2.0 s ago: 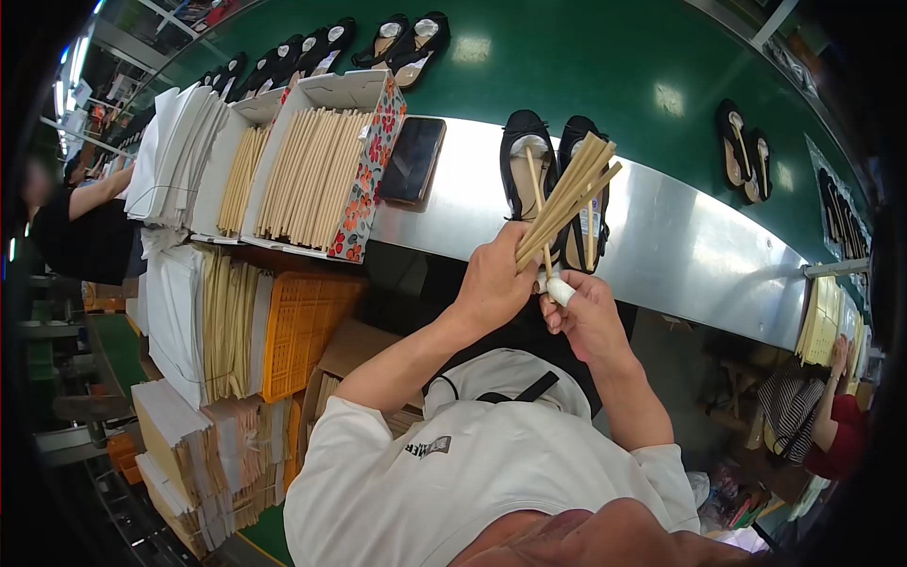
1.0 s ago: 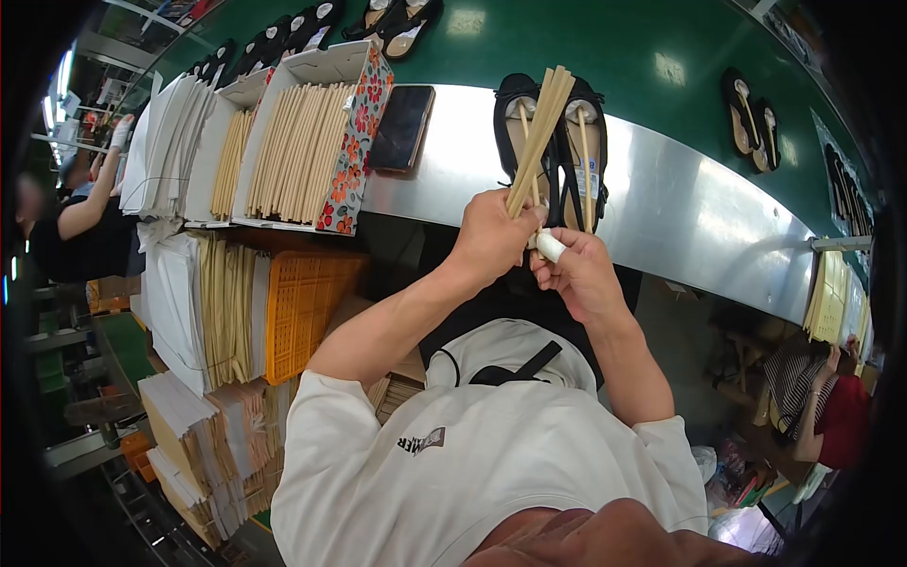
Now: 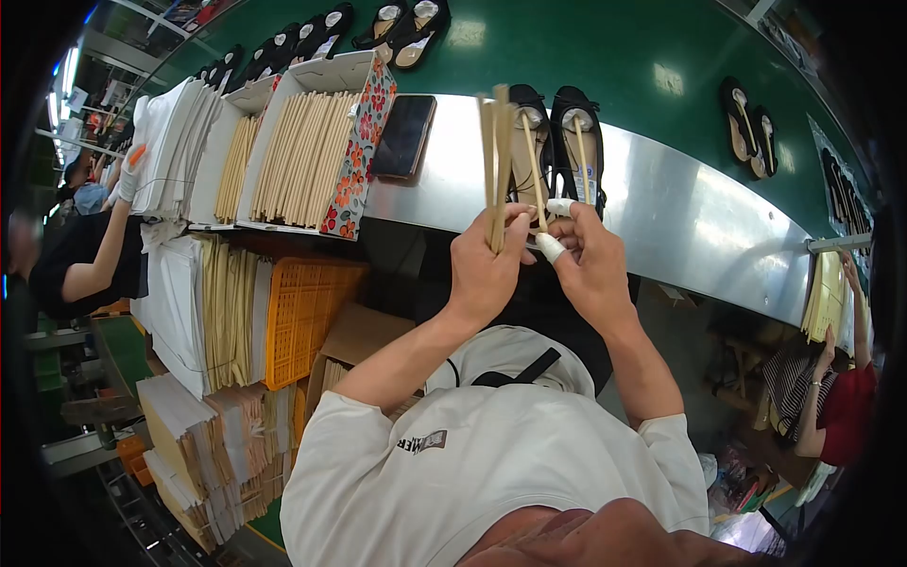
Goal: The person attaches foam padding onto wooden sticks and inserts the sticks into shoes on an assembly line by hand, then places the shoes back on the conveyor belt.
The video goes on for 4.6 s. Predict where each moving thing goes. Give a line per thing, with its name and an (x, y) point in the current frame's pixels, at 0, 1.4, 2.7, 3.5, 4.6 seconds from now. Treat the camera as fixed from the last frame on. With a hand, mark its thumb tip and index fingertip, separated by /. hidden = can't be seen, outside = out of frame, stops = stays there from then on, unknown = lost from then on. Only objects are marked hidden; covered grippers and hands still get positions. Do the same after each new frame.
bundle of wooden sticks: (497, 173) (481, 206) (494, 199) (415, 5) (542, 63)
black slingback shoe: (527, 156) (524, 151) (525, 156) (641, 61) (641, 61)
black slingback shoe: (578, 153) (578, 153) (580, 144) (692, 86) (692, 86)
black slingback shoe: (383, 27) (383, 27) (383, 27) (383, 27) (517, 71)
black slingback shoe: (421, 33) (421, 33) (421, 33) (462, 4) (555, 112)
wooden stick: (534, 173) (527, 166) (531, 171) (647, 62) (647, 62)
left hand: (530, 219)/(533, 230) (529, 223)/(528, 226) (536, 232)/(537, 232) (445, 29)/(442, 35) (518, 108)/(505, 115)
right hand: (549, 239)/(555, 217) (554, 238)/(550, 217) (561, 180)/(550, 165) (607, 151)/(599, 134) (587, 157)/(590, 133)

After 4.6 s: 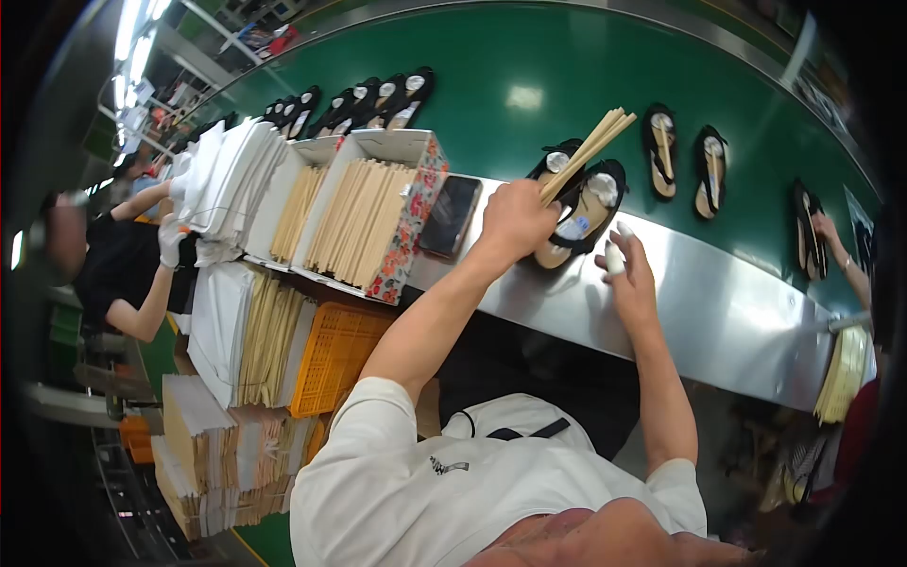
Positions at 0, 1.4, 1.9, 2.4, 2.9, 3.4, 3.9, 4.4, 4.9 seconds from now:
bundle of wooden sticks: (578, 162) (527, 269) (504, 282) (627, 298) (613, 279) (599, 258) (601, 253) (594, 260) (542, 277)
black slingback shoe: (550, 177) (529, 244) stops
black slingback shoe: (584, 213) (579, 245) (579, 245) (582, 243) (581, 241) (579, 241) (581, 243) stops
wooden stick: hidden hidden (598, 291) (581, 289) (577, 277) (575, 262) (577, 266) (577, 268) (581, 280)
left hand: (552, 206)/(541, 210) (550, 321)/(572, 322) (548, 317)/(569, 319) (575, 321)/(588, 298) (573, 315)/(581, 294) (586, 306)/(579, 312) (584, 306)/(577, 313) (579, 303)/(576, 312) (575, 322)/(583, 326)
right hand: (612, 254)/(619, 229) (542, 376)/(536, 366) (576, 378)/(568, 375) (589, 354)/(581, 366) (586, 336)/(576, 349) (583, 329)/(577, 337) (578, 338)/(570, 340) (587, 333)/(587, 328) (588, 332)/(591, 311)

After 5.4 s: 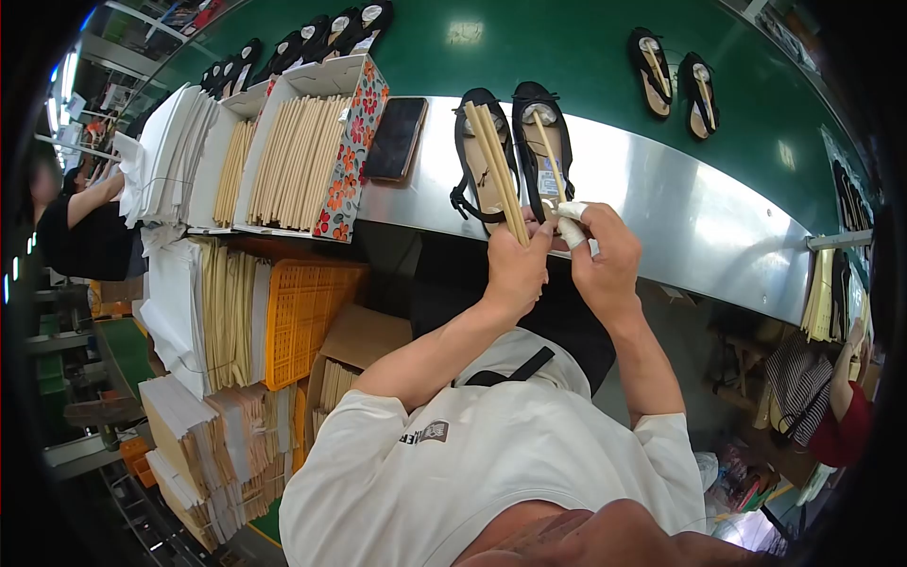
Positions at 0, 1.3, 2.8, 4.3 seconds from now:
bundle of wooden sticks: (499, 179) (491, 204) (493, 189) (487, 155)
left hand: (552, 220)/(556, 218) (544, 218)/(553, 224) (474, 214)/(477, 194) (504, 216)/(500, 228)
right hand: (572, 226)/(570, 211) (562, 221)/(564, 197) (522, 272)/(513, 272) (503, 249)/(498, 254)

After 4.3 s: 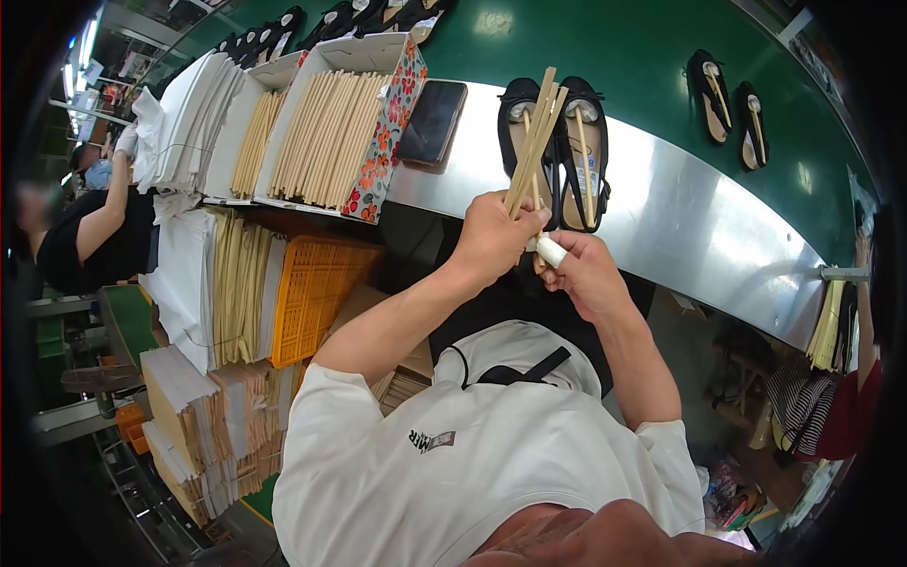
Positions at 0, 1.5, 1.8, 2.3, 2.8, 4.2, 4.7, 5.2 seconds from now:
bundle of wooden sticks: (533, 149) (490, 193) (495, 202) (486, 193) (483, 203) (459, 200) (471, 164) (473, 135)
black slingback shoe: (524, 149) (527, 145) (531, 147) (527, 142) (524, 144) (527, 148) (532, 145) (645, 68)
black slingback shoe: (582, 153) (582, 153) (582, 153) (582, 153) (582, 153) (582, 134) (579, 133) (686, 75)
wooden stick: (584, 166) (584, 166) (584, 166) (584, 166) (584, 166) (582, 131) (632, 107) (668, 91)
wooden stick: (533, 173) (539, 156) (541, 156) (537, 155) (531, 157) (531, 161) (535, 157) (653, 65)
left hand: (545, 213)/(539, 224) (540, 215)/(542, 210) (540, 222)/(543, 226) (530, 218)/(534, 218) (530, 213)/(543, 223) (508, 224)/(519, 224) (499, 191)/(518, 190) (493, 153)/(504, 147)
right hand: (541, 246)/(535, 251) (562, 233)/(562, 213) (562, 225)/(556, 209) (560, 226)/(558, 220) (554, 233)/(545, 212) (565, 172)/(553, 152) (564, 158)/(548, 144) (669, 45)/(661, 29)

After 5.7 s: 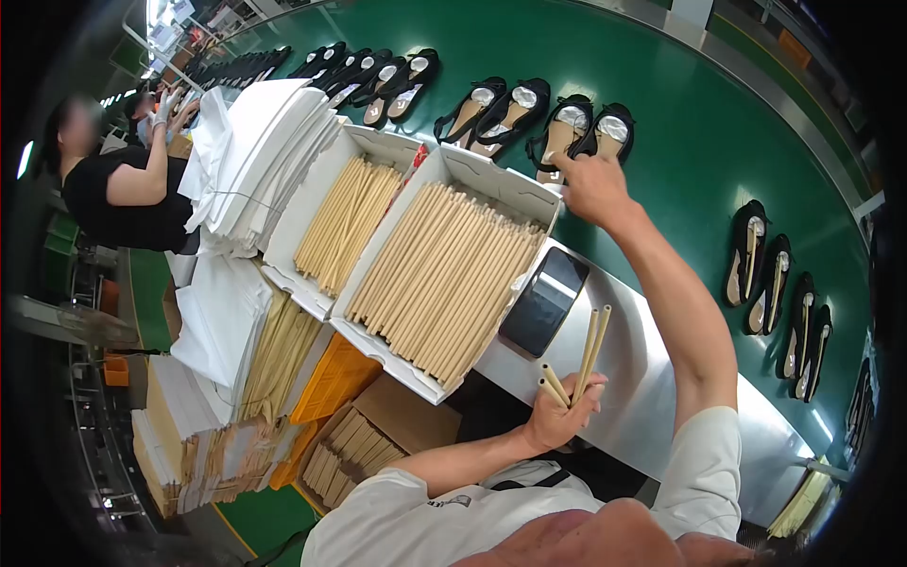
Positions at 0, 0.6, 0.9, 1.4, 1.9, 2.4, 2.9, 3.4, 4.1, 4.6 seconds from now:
bundle of wooden sticks: (575, 371) (563, 356) (562, 393) (558, 402) (567, 369) (536, 385) (603, 443) (610, 428) (652, 452) (671, 455)
black slingback shoe: (563, 139) (636, 318) (635, 359) (603, 350) stops
black slingback shoe: (608, 149) (689, 327) (692, 385) (681, 414) (655, 397) (644, 398) (646, 414) (646, 414) (659, 413) (649, 398)
wooden stick: hidden hidden hidden hidden hidden hidden hidden hidden (635, 459) (643, 428)
left hand: (593, 392)/(599, 381) (598, 388)/(595, 378) (599, 427)/(588, 416) (579, 432)/(578, 424) (582, 401)/(585, 393) (563, 425)/(572, 398) (605, 483)/(618, 472) (605, 472)/(623, 456) (617, 478)/(631, 465) (621, 464)/(634, 449)
right hand: (571, 182)/(563, 161) (657, 383)/(660, 375) (641, 451)/(646, 437) (676, 443)/(699, 423) (660, 420)/(677, 389) (659, 426)/(662, 403) (591, 492)/(589, 482) (591, 484)/(588, 478) (617, 499)/(606, 497) (632, 481)/(622, 479)

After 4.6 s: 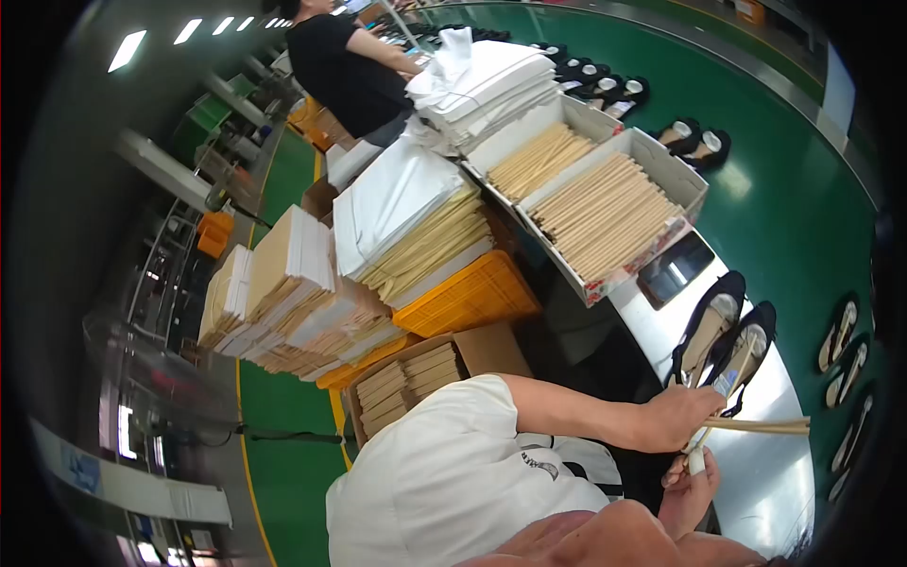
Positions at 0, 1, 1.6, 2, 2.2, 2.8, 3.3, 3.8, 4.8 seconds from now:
bundle of wooden sticks: (744, 425) (764, 396) (751, 395) (751, 391) (749, 382) (750, 372) (751, 379) (750, 375) (710, 351)
black slingback shoe: (740, 360) (743, 353) (750, 360) (749, 362) (748, 359) (743, 354) (745, 353) (744, 354) (759, 367)
wooden stick: (727, 393) (732, 380) (736, 384) (736, 386) (737, 378) (734, 372) (735, 369) (733, 371) (758, 380)
left hand: (700, 422)/(716, 407) (707, 408)/(712, 400) (711, 419)/(720, 398) (712, 419)/(718, 399) (714, 417)/(714, 406) (708, 412)/(697, 413) (712, 410)/(706, 405) (713, 407)/(705, 410) (709, 416)/(715, 409)
right hand: (700, 451)/(690, 449) (701, 443)/(690, 442) (698, 442)/(686, 446) (696, 446)/(686, 447) (700, 439)/(690, 439) (694, 435)/(687, 432) (695, 432)/(689, 431) (701, 428)/(704, 427) (722, 429)/(724, 421)

